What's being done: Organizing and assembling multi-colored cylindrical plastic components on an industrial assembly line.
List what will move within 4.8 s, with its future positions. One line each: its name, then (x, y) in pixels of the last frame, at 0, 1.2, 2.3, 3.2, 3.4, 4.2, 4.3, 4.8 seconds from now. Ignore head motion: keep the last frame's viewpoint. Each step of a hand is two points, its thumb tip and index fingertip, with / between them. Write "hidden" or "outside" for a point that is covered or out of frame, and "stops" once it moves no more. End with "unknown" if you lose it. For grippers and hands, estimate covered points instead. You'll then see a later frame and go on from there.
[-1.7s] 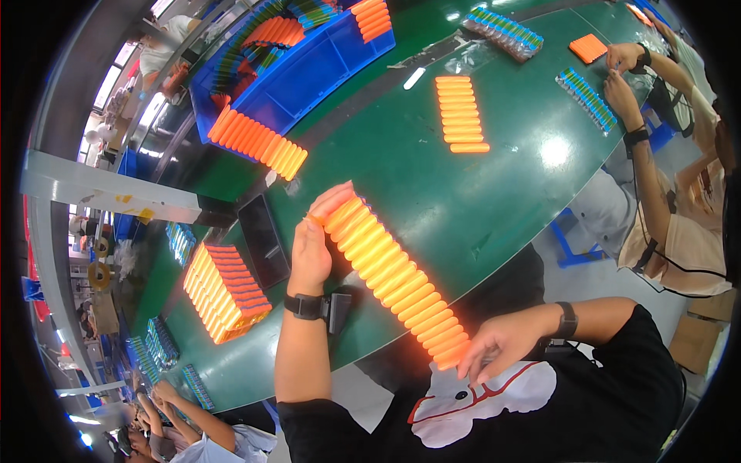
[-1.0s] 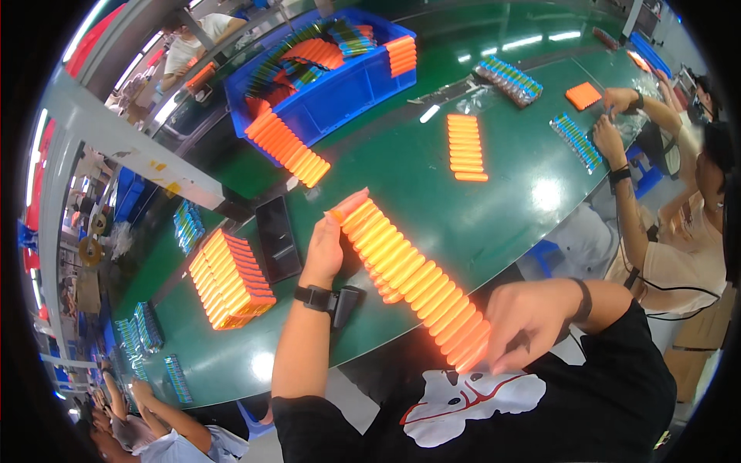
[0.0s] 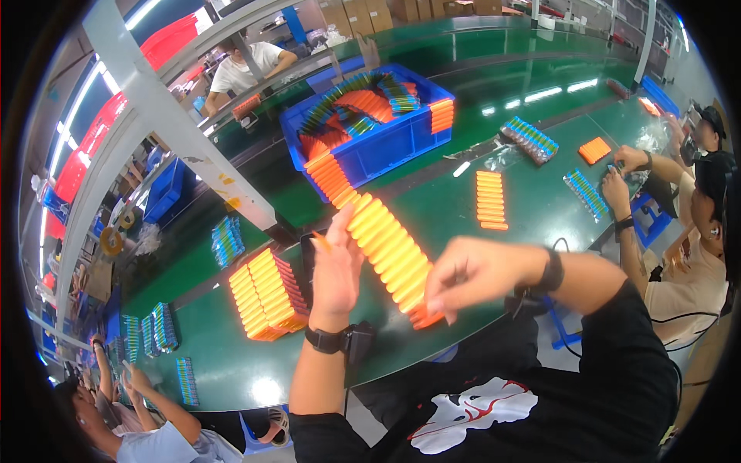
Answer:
long taped strip of orange and blue pieces: (388, 249) (411, 274) (411, 273) (411, 270) (411, 271) (364, 210) (375, 222) (399, 235)
small dark snips: hidden hidden hidden (430, 233) (436, 229) (429, 217) (447, 242) hidden
piece of yellow tape: (321, 242) hidden hidden hidden hidden (314, 235) (318, 231) (337, 233)
left hand: (312, 239)/(349, 204) (403, 269)/(393, 245) (412, 272)/(388, 234) (376, 254)/(371, 230) (371, 251)/(369, 228) (309, 232)/(336, 200) (310, 228)/(339, 199) (333, 229)/(355, 208)
right hand: (434, 310)/(434, 315) (452, 328)/(451, 336) (404, 255)/(396, 249) (415, 248)/(416, 241) (422, 242)/(424, 235) (410, 223)/(388, 200) (432, 244)/(410, 221) (442, 262)/(425, 253)

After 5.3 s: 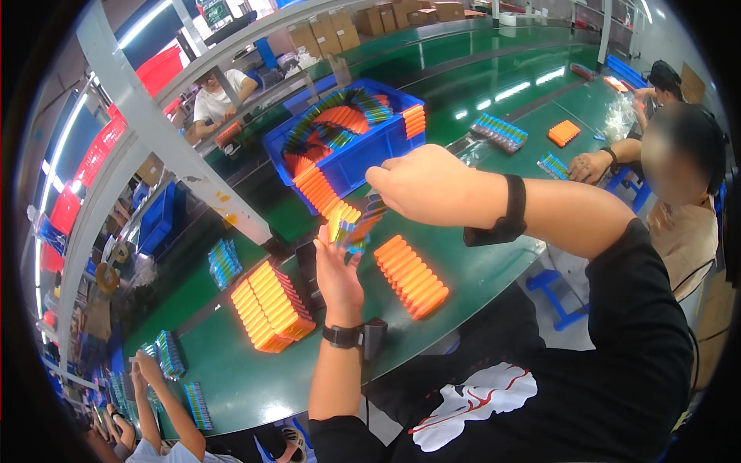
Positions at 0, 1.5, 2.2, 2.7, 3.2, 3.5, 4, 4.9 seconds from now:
long taped strip of orange and blue pieces: (357, 221) (406, 254) (404, 258) (409, 262) (409, 267) (408, 269) (400, 269) (416, 242)
single orange plastic piece: (477, 215) (477, 215) (477, 215) (477, 215) (473, 217) (464, 226) stops
left hand: (316, 241)/(327, 223) (386, 259)/(369, 222) (378, 259)/(374, 224) (375, 256)/(373, 225) (390, 259)/(369, 229) (379, 258)/(362, 228) (361, 250)/(336, 238) (413, 240)/(424, 238)
right hand: (389, 198)/(391, 189) (428, 308)/(426, 299) (427, 314)/(428, 305) (434, 327)/(432, 316) (477, 212)/(478, 200) (470, 227)/(470, 206) (469, 208)/(468, 210) (452, 247)/(447, 247)

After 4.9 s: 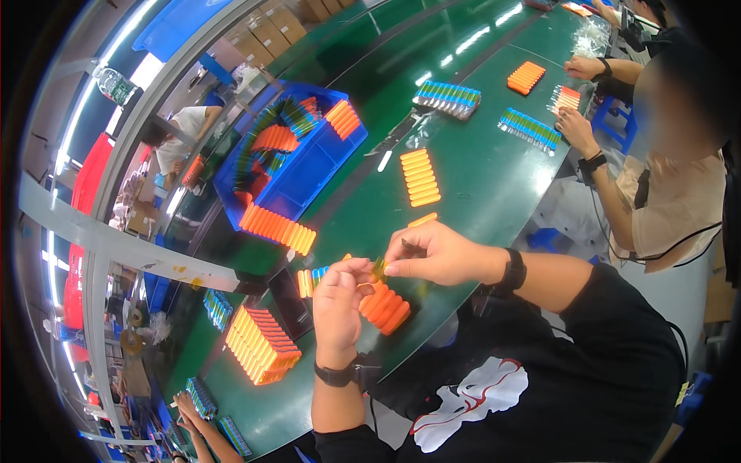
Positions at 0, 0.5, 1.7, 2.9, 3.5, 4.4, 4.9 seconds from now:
small dark snips: (405, 251) (415, 264) (353, 274) (351, 284) (350, 284) (352, 247) (358, 267)
piece of yellow tape: (377, 270) (384, 277) (326, 277) (335, 282) (335, 282) (320, 293) (337, 291)
left hand: (345, 273)/(361, 265) (375, 283)/(378, 274) (319, 286)/(319, 288) (334, 293)/(328, 294) (335, 295)/(327, 295) (313, 294)/(313, 299) (327, 294)/(329, 289)
right hand: (390, 271)/(388, 268) (400, 280)/(394, 274) (349, 279)/(347, 272) (351, 289)/(353, 283) (346, 287)/(353, 281) (347, 261)/(345, 255) (348, 286)/(344, 280)

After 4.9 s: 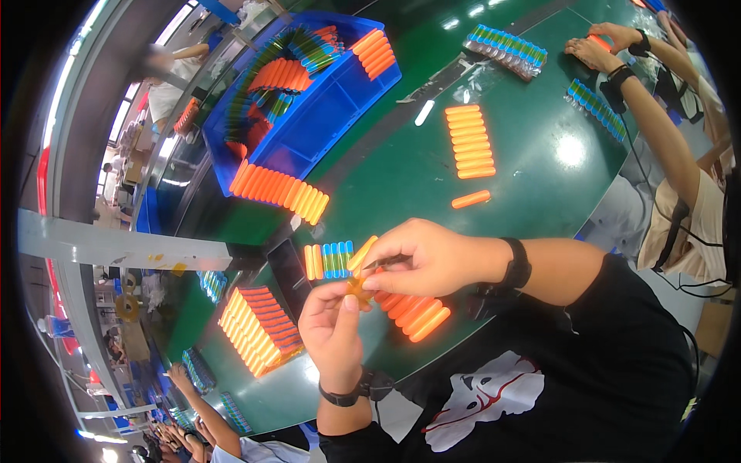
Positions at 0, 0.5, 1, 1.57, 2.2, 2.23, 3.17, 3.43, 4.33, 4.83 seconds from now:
short taped strip of orange and blue pieces: (470, 141) (470, 141) (470, 141) (470, 141) (470, 141) (470, 141) (470, 141) (469, 144) (465, 132) (457, 134)
small dark snips: (388, 262) (393, 254) (403, 227) (502, 279) (505, 269) (505, 269) (537, 248) (544, 237) (538, 235) (538, 227)
piece of yellow tape: (358, 292) (365, 308) (361, 334) (379, 385) (386, 385) (386, 385) hidden hidden hidden hidden
small snippet of yellow tape: hidden (363, 264) (373, 241) (479, 284) (486, 274) (486, 274) (519, 245) (527, 236) (519, 233) (519, 226)
left hand: (345, 295)/(347, 285) (352, 304)/(359, 302) (355, 332)/(347, 321) (375, 387)/(369, 383) (394, 393)/(376, 382) (396, 394)/(375, 382) (464, 213)/(461, 185) (460, 170)/(465, 146) (459, 158)/(471, 138) (439, 124)/(447, 115)
right hand: (375, 288)/(368, 277) (383, 265)/(377, 258) (383, 252)/(374, 242) (485, 293)/(480, 289) (494, 283)/(488, 278) (493, 282)/(488, 277) (522, 254)/(516, 247) (531, 246)/(524, 238) (527, 242)/(522, 234) (525, 237)/(518, 232)

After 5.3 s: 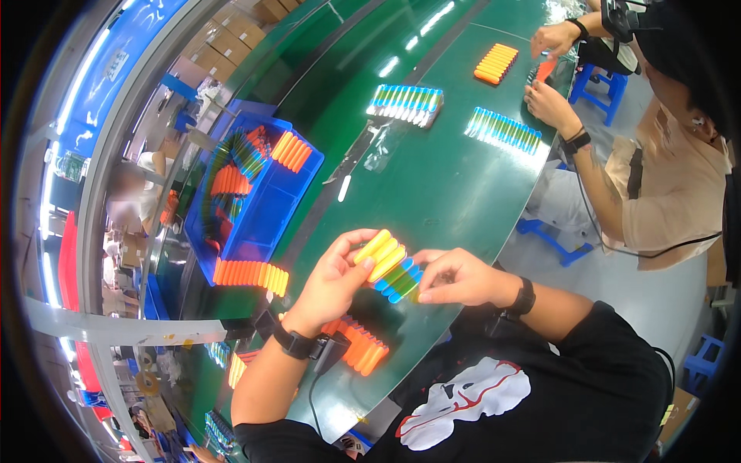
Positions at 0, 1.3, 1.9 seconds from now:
short taped strip of orange and blue pieces: (390, 266) (401, 295) (409, 294)
small dark snips: hidden (435, 308) (462, 294)
small snippet of yellow tape: (416, 295) (417, 319) hidden
left hand: (374, 260)/(380, 235) (374, 282)/(377, 272) (380, 261)/(376, 250)
right hand: (424, 297)/(423, 296) (423, 324)/(432, 320) (451, 311)/(451, 306)

